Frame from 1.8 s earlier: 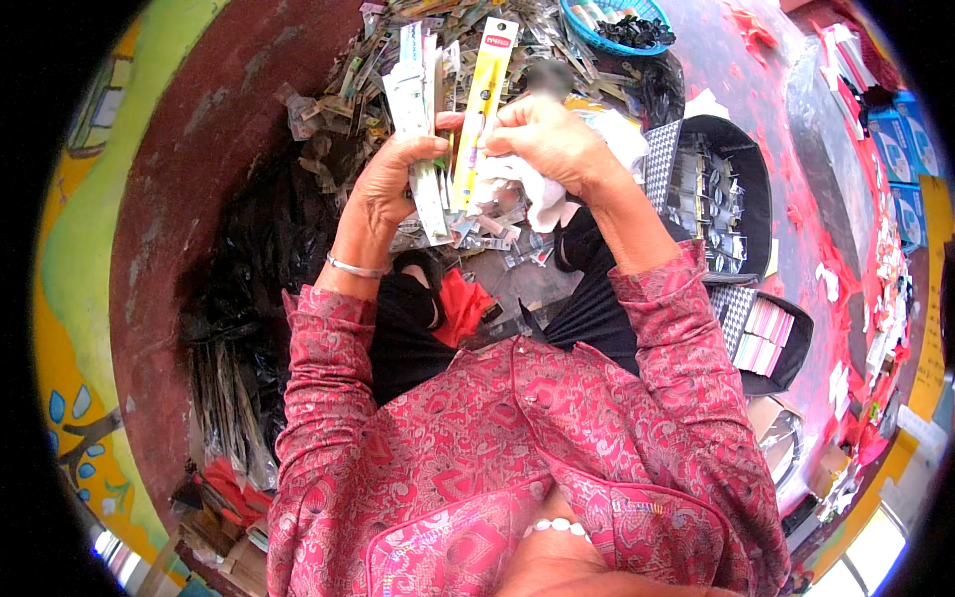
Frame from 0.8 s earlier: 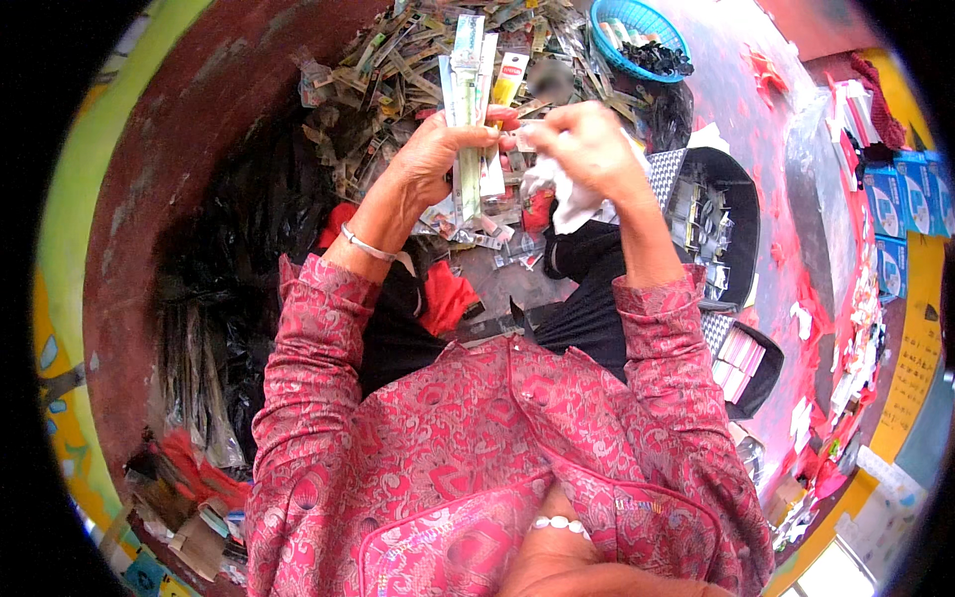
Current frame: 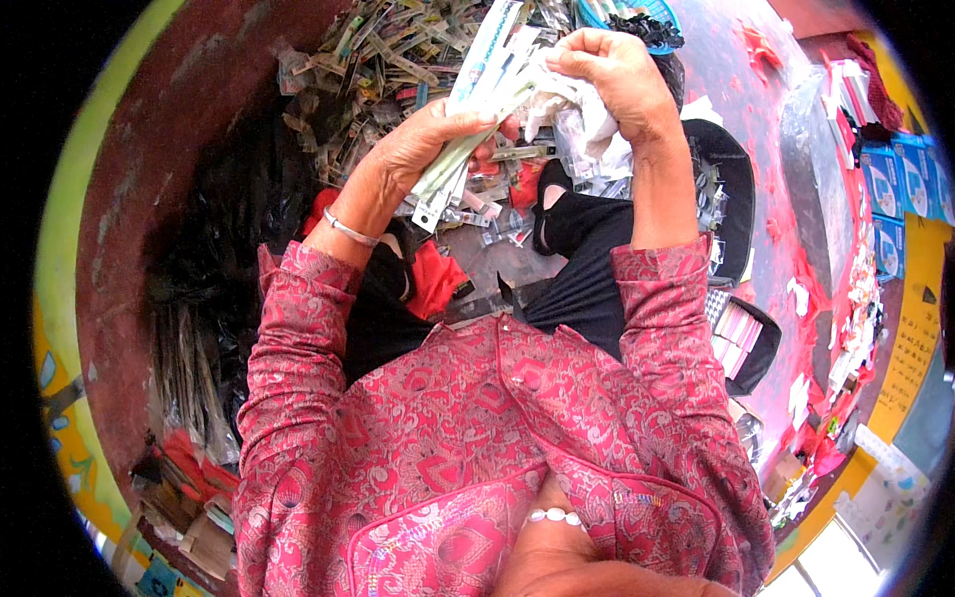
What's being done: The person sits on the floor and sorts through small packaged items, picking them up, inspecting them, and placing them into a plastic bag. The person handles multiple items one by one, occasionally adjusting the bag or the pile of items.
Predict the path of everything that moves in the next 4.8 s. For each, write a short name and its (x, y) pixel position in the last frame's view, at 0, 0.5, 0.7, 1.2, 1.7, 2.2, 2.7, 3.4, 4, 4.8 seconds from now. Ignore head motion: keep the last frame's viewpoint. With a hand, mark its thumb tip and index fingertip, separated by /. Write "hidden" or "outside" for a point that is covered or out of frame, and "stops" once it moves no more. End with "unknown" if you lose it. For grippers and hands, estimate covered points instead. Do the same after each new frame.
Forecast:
white cloth: (579, 116) (596, 68) (505, 99) (531, 137) (546, 160) (514, 106) (584, 137) (532, 141) (517, 191) (557, 167)
bunch of long blue and white packets: (469, 104) (457, 102) (456, 95) (452, 92) (449, 100) (443, 105) (391, 80) (394, 73) (425, 86) (440, 83)
long yellow packet: (493, 65) (502, 62) (500, 60) (494, 56) (476, 61) (460, 66) (398, 36) (424, 38) (479, 44) (500, 85)
long pale green packet: (477, 127) (493, 97) (471, 130) (488, 99) (494, 128) (494, 137) (491, 68) (513, 39) (462, 87) (477, 98)
left hand: (495, 118)/(514, 125) (489, 106)/(498, 101) (486, 106)/(488, 103) (484, 99)/(490, 96) (476, 88)/(490, 91) (464, 84)/(466, 84) (414, 57)/(417, 58) (413, 61)/(436, 44) (444, 79)/(474, 59) (451, 120)/(457, 124)
right hand: (549, 61)/(549, 61) (610, 12)/(616, 11) (488, 52)/(503, 54) (501, 74)/(504, 82) (490, 117)/(511, 120) (500, 47)/(514, 54) (564, 89)/(567, 89) (510, 86)/(505, 105) (475, 135)/(491, 145) (484, 92)/(474, 107)

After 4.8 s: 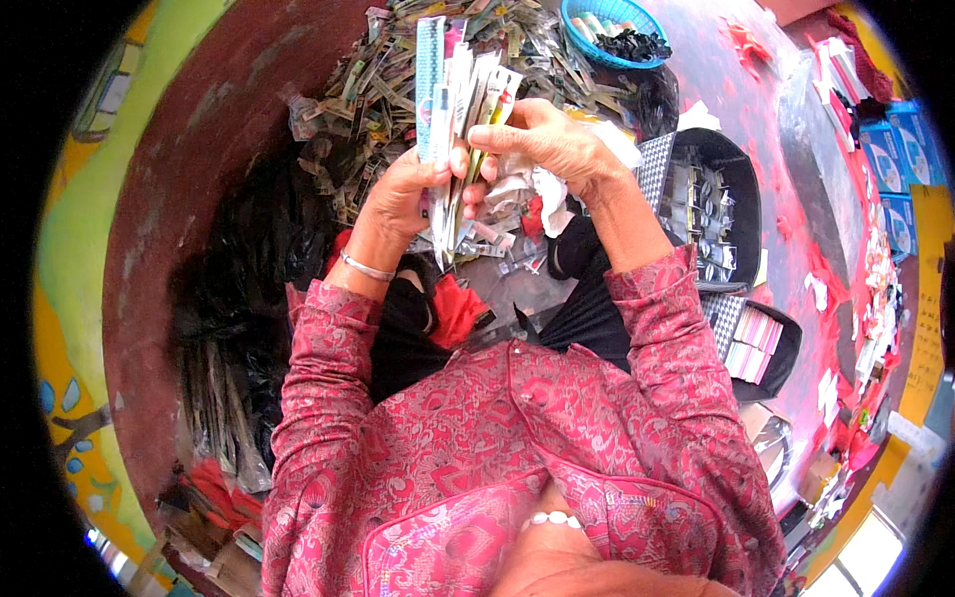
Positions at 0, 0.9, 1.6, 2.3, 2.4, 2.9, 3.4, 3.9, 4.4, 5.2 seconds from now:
white cloth: (549, 197) (528, 187) (569, 132) (500, 129) (472, 116) (467, 115) (451, 123) hidden hidden (491, 147)
bunch of long blue and white packets: (436, 131) (449, 141) (447, 165) (466, 156) (454, 156) (463, 160) (440, 171) (453, 196) (436, 189) (482, 159)
long yellow packet: (489, 127) (492, 150) (504, 86) (503, 69) (519, 61) (547, 84) (590, 59) (565, 60) (606, 118) (628, 157)
long pale green packet: (470, 142) (483, 164) (511, 95) (504, 86) (526, 79) (549, 103) (602, 61) (568, 44) (604, 8) hidden
left hand: (449, 165)/(456, 167) (459, 153)/(469, 158) (465, 138)/(480, 132) (493, 138)/(498, 130) (474, 139)/(483, 130) (467, 135)/(483, 130) (443, 134)/(467, 128) (465, 128)/(488, 126) (438, 142)/(459, 139) (488, 158)/(495, 156)
right hand: (475, 137)/(470, 150) (478, 132)/(473, 141) (565, 56)/(551, 56) (563, 53)/(548, 55) (595, 43)/(576, 49) (553, 70)/(558, 53) (575, 45)/(559, 49) (538, 67)/(524, 73) (550, 30)/(538, 47) (616, 167)/(620, 171)

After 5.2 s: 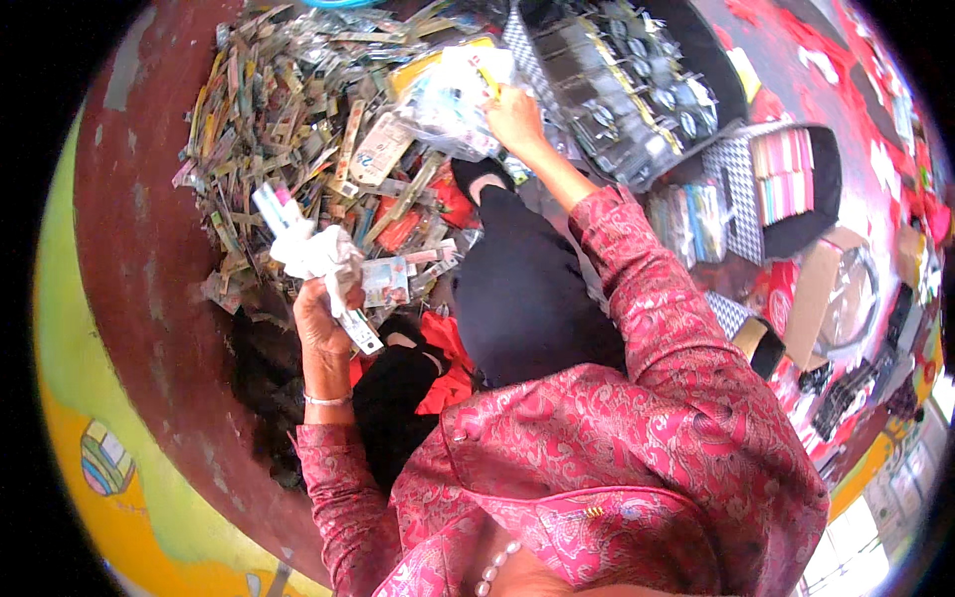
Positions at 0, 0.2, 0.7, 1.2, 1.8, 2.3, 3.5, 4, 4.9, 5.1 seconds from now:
white cloth: (319, 254) (334, 230) (380, 186) (423, 122) (383, 113) (384, 105) (382, 143) (374, 151) (297, 300) (311, 307)
bunch of long blue and white packets: (322, 275) (337, 246) (384, 206) (429, 154) (395, 135) (393, 124) (385, 156) (378, 160) (296, 256) (302, 263)
long yellow packet: (486, 78) (475, 72) (502, 71) (536, 98) (521, 38) (447, 96) (464, 118) (452, 109) hidden hidden
clear plastic bag of packets: (452, 101) (452, 101) (452, 101) (473, 106) (445, 106) (468, 98) (460, 115) (463, 112) (472, 107) (471, 111)
left hand: (321, 280)/(337, 246) (328, 255)/(353, 218) (368, 181)/(419, 163) (407, 118)/(453, 115) (363, 114)/(414, 86) (363, 108)/(414, 75) (363, 139)/(419, 124) (359, 141)/(408, 127) (290, 304)/(332, 266) (293, 306)/(338, 270)
right hand: (482, 103)/(492, 98) (476, 94)/(499, 65) (490, 92)/(492, 82) (528, 117)/(523, 110) (473, 35)/(464, 39) (459, 99)/(453, 84) (469, 139)/(478, 147) (466, 118)/(465, 102) (470, 122)/(446, 110) (477, 124)/(463, 120)

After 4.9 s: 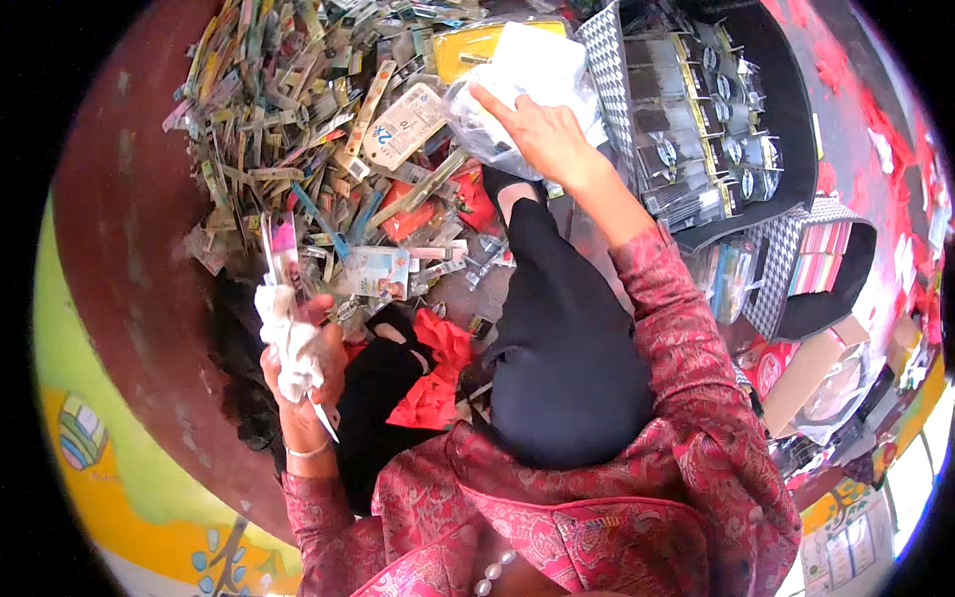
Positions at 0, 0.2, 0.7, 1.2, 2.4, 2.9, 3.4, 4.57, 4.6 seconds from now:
white cloth: (289, 340) (305, 343) (288, 376) (265, 372) (196, 415) (266, 385) (269, 350) (260, 364) (259, 366)
bunch of long blue and white packets: (288, 284) (295, 290) (276, 339) (270, 395) (263, 417) (268, 404) (256, 401) (239, 391) (241, 391)
long white packet: hidden hidden hidden hidden hidden (292, 412) (293, 398) (228, 374) (227, 375)
clear plastic bag of packets: (522, 101) (515, 105) (522, 106) (512, 164) stops
left hand: (281, 348)/(331, 296) (285, 345)/(338, 297) (263, 385)/(313, 332) (241, 383)/(279, 356) (249, 420)/(259, 390) (274, 420)/(275, 381) (233, 403)/(263, 381) (203, 393)/(215, 358) (203, 392)/(216, 359)
right hand: (520, 127)/(494, 106) (526, 127)/(510, 116) (566, 76)/(561, 76) (559, 78)/(559, 40) (193, 425)/(178, 399) (235, 395)/(229, 356) (222, 352)/(222, 324) (198, 346)/(206, 345) (194, 348)/(202, 346)

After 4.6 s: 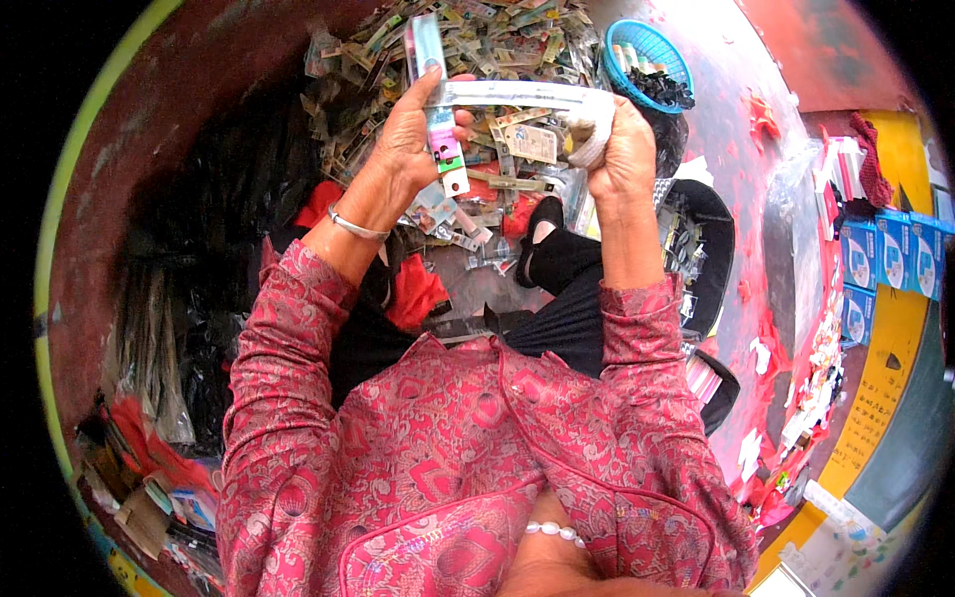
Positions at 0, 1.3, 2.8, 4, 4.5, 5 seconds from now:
white cloth: (591, 127) (603, 81) (603, 106) (590, 194) (527, 173) (565, 146)
bunch of long blue and white packets: (437, 107) (463, 131) (455, 119) (448, 106) (458, 106) (449, 89)
long white packet: (513, 96) (531, 95) (531, 93) (525, 139) (524, 81) (480, 102)
left hand: (444, 68)/(471, 80) (459, 91)/(495, 109) (459, 89)/(490, 101) (462, 71)/(477, 96) (490, 88)/(501, 83) (487, 96)/(488, 92)
right hand: (609, 91)/(595, 91) (608, 89)/(608, 74) (602, 104)/(605, 100) (559, 155)/(553, 166) (531, 123)/(525, 133) (596, 104)/(565, 118)

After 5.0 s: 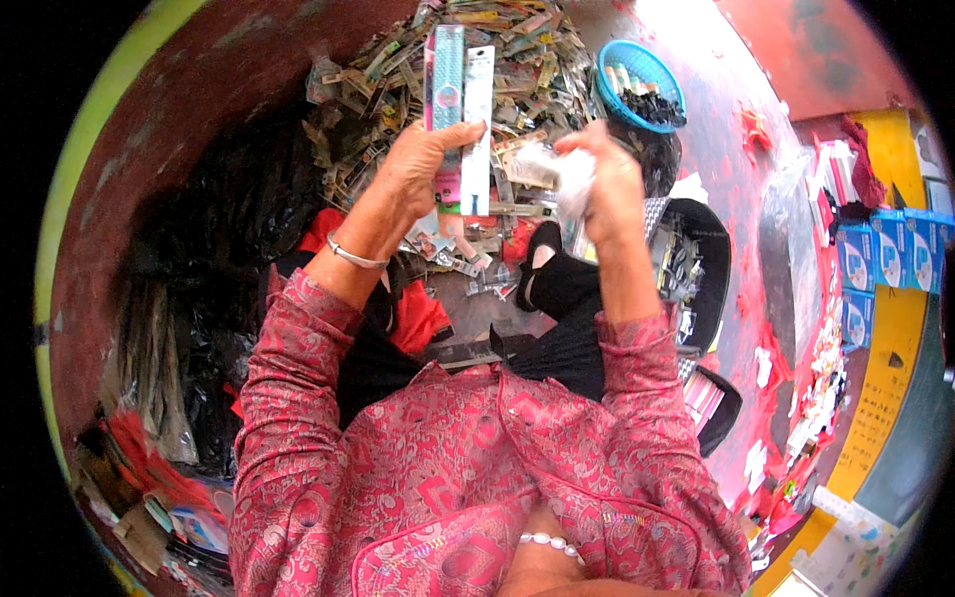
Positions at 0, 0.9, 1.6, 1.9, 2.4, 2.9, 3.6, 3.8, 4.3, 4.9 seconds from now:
white cloth: (560, 172) (546, 134) (602, 136) (616, 124) (552, 128) (556, 131) (600, 148) (611, 130) (516, 118) (542, 120)
bunch of long blue and white packets: (446, 119) (462, 129) (426, 147) (457, 120) (484, 125) (477, 118) (474, 124) (475, 127) (464, 124) (457, 121)
long white packet: (476, 131) (494, 149) (453, 156) (482, 148) (516, 152) (508, 149) (502, 168) (497, 170) (471, 180) (481, 162)
left hand: (483, 126)/(483, 121) (498, 132)/(496, 131) (456, 138)/(455, 137) (486, 129)/(496, 122) (525, 146)/(519, 138) (516, 144)/(513, 135) (519, 169)/(519, 135) (519, 159)/(517, 134) (493, 166)/(500, 146) (498, 149)/(497, 128)
right hand: (588, 129)/(559, 144) (585, 120)/(560, 112) (715, 124)/(700, 108) (649, 104)/(623, 90) (561, 103)/(569, 84) (585, 109)/(590, 91) (642, 101)/(650, 95) (637, 110)/(646, 99) (530, 149)/(516, 130) (572, 137)/(565, 115)

